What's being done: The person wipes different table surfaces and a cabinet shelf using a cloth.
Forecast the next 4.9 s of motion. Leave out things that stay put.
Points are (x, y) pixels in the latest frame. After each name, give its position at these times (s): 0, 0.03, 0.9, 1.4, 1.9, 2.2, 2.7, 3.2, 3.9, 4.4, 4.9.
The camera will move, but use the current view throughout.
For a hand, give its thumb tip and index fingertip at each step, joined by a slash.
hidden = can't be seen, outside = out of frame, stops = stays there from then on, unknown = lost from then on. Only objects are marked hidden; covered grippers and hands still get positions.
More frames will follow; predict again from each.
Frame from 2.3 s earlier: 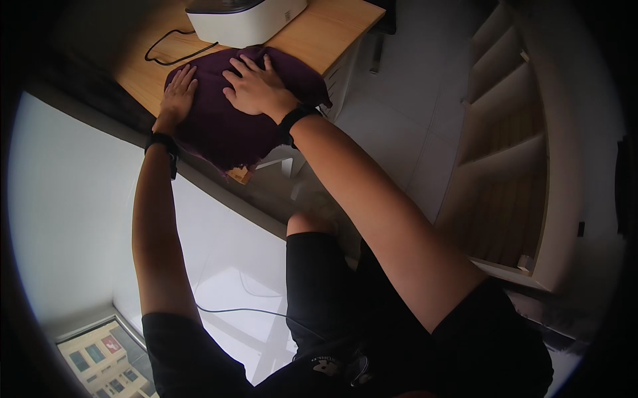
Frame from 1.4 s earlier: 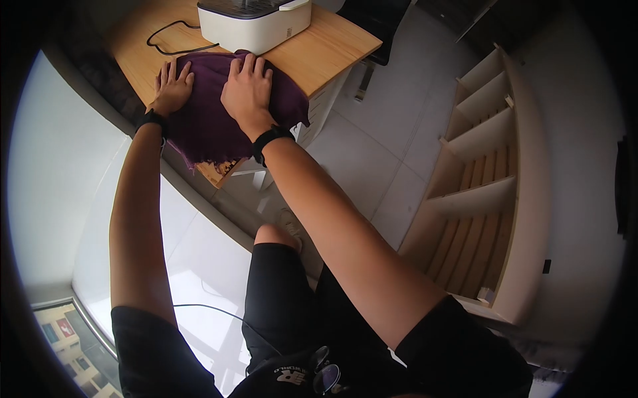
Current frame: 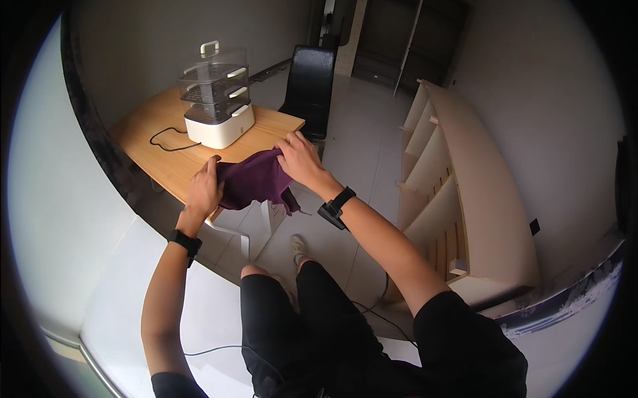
purple cloth: (256, 179) (259, 175) (411, 183) (491, 257) (510, 276) (517, 279) (530, 314) (531, 305) (535, 285) (519, 265) (485, 270)
left hand: (221, 182)/(218, 160) (223, 178)/(222, 158) (388, 154)/(384, 142) (473, 205)/(475, 200) (510, 237)/(508, 233) (534, 238)/(535, 237) (554, 290)/(557, 289) (554, 279)/(557, 275) (571, 263)/(581, 251) (527, 232)/(523, 233) (495, 259)/(497, 242)
right hand: (281, 155)/(282, 148) (287, 151)/(289, 144) (442, 199)/(456, 197) (535, 265)/(540, 262) (537, 305)/(537, 303) (527, 320)/(531, 312) (546, 300)/(549, 287) (540, 303)/(543, 303) (529, 305)/(522, 311) (554, 283)/(553, 281) (506, 258)/(517, 255)

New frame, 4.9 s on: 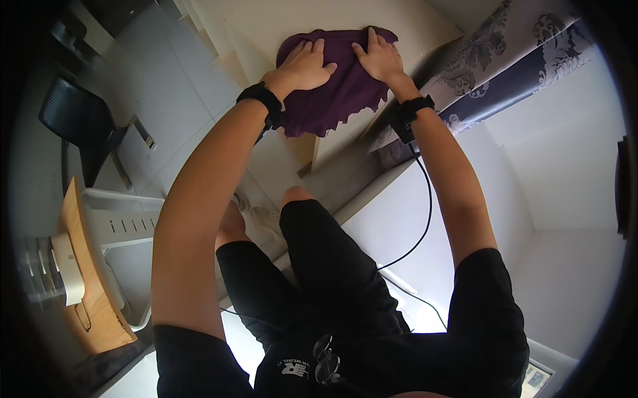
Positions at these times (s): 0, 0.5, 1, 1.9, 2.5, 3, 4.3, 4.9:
purple cloth: (337, 82) (334, 82) (335, 99) (463, 71) (350, 65) (336, 75) (331, 55) (337, 68)
left hand: (334, 61)/(318, 35) (329, 49)/(320, 31) (334, 104)/(327, 77) outside (339, 78)/(311, 51) (322, 97)/(296, 67) (308, 36)/(287, 21) (322, 81)/(300, 63)
right hand: (355, 42)/(374, 25) (358, 34)/(367, 19) (350, 81)/(347, 59) (497, 18)/outside (347, 58)/(357, 38) (337, 72)/(341, 51) (319, 37)/(331, 20) (320, 54)/(326, 33)

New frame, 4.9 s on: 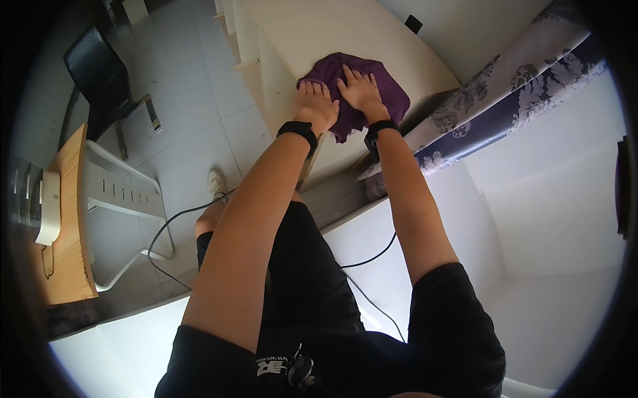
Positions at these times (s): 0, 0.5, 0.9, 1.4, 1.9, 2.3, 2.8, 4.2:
purple cloth: (349, 95) (374, 101) (395, 91) (399, 87) (372, 95) (352, 105) (347, 94) (349, 90)
left hand: (336, 101)/(321, 83) (364, 127)/(355, 96) (392, 115)/(374, 78) (402, 103)/(383, 73) (352, 125)/(356, 94) (341, 105)/(324, 97) (331, 89)/(315, 71) (330, 89)/(316, 73)
right hand: (338, 80)/(346, 65) (379, 91)/(386, 78) (398, 78)/(407, 70) (403, 72)/(411, 65) (371, 91)/(377, 77) (352, 94)/(358, 78) (349, 81)/(355, 67) (342, 72)/(349, 59)

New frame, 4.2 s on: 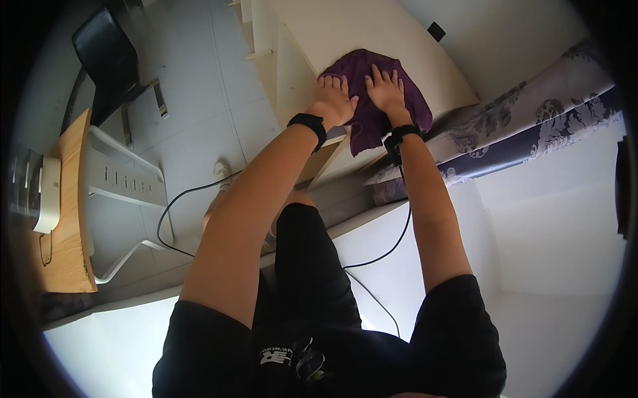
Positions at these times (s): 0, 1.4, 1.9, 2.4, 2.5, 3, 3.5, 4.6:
purple cloth: (373, 99) (383, 90) (384, 92) (373, 113) (373, 113) (373, 113) (372, 101) (365, 112)
left hand: (354, 96)/(340, 76) (380, 73)/(365, 54) (374, 90)/(363, 71) (362, 126)/(354, 101) (362, 128)/(354, 103) (368, 111)/(353, 84) (365, 83)/(352, 62) (347, 114)/(337, 92)
right hand: (366, 78)/(374, 65) (391, 68)/(395, 58) (387, 76)/(393, 66) (377, 104)/(384, 89) (377, 105)/(384, 89) (381, 99)/(385, 83) (383, 81)/(387, 69) (366, 106)/(373, 89)

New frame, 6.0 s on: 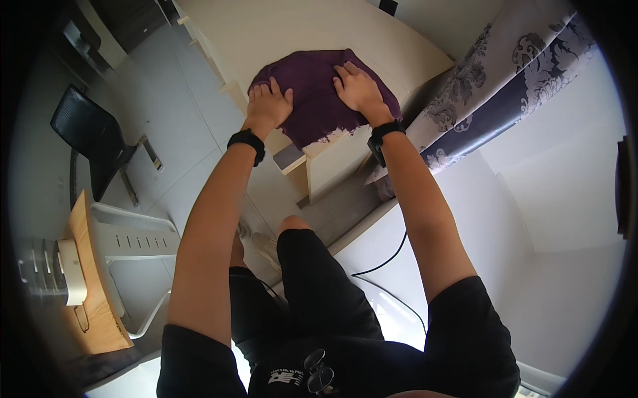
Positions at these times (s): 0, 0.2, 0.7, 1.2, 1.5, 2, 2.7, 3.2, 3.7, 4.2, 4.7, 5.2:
purple cloth: (319, 98) (322, 102) (356, 102) (388, 86) (402, 80) (411, 77) (382, 75) (362, 104) (361, 96) (341, 91) (347, 83) (378, 57)
left hand: (289, 91)/(269, 79) (299, 111)/(283, 93) (352, 120)/(335, 99) (389, 102)/(375, 78) (403, 96)/(390, 74) (407, 84)/(390, 63) (373, 89)/(347, 66) (353, 113)/(330, 88) (344, 95)/(327, 74) (328, 103)/(326, 81) (327, 94)/(325, 74) (373, 44)/(369, 30)
right hand: (336, 79)/(338, 68) (334, 89)/(335, 74) (365, 90)/(373, 75) (397, 72)/(405, 59) (408, 67)/(417, 56) (419, 63)/(432, 57) (386, 71)/(393, 59) unknown

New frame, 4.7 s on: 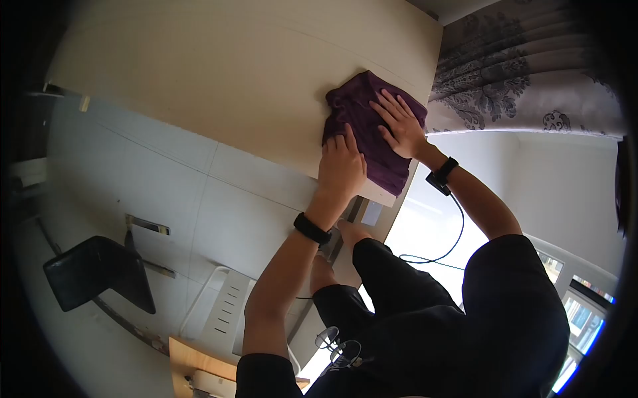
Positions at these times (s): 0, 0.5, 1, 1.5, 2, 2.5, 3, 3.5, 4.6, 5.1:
purple cloth: (373, 131) (373, 60) (372, 25) (363, 13) (362, 13) (361, 23) (353, 66) (349, 128) (258, 33) outside
left hand: (361, 156)/(343, 126) (353, 36)/(337, 14) (360, 1)/outside outside outside (352, 9)/outside (339, 53)/(333, 35) (325, 118)/(326, 91) (252, 18)/outside outside
right hand: (381, 127)/(374, 103) (391, 50)/(399, 35) (380, 10)/(386, 1) outside outside (359, 21)/(366, 7) (350, 64)/(357, 44) (334, 135)/(347, 110) (266, 22)/(283, 7) outside

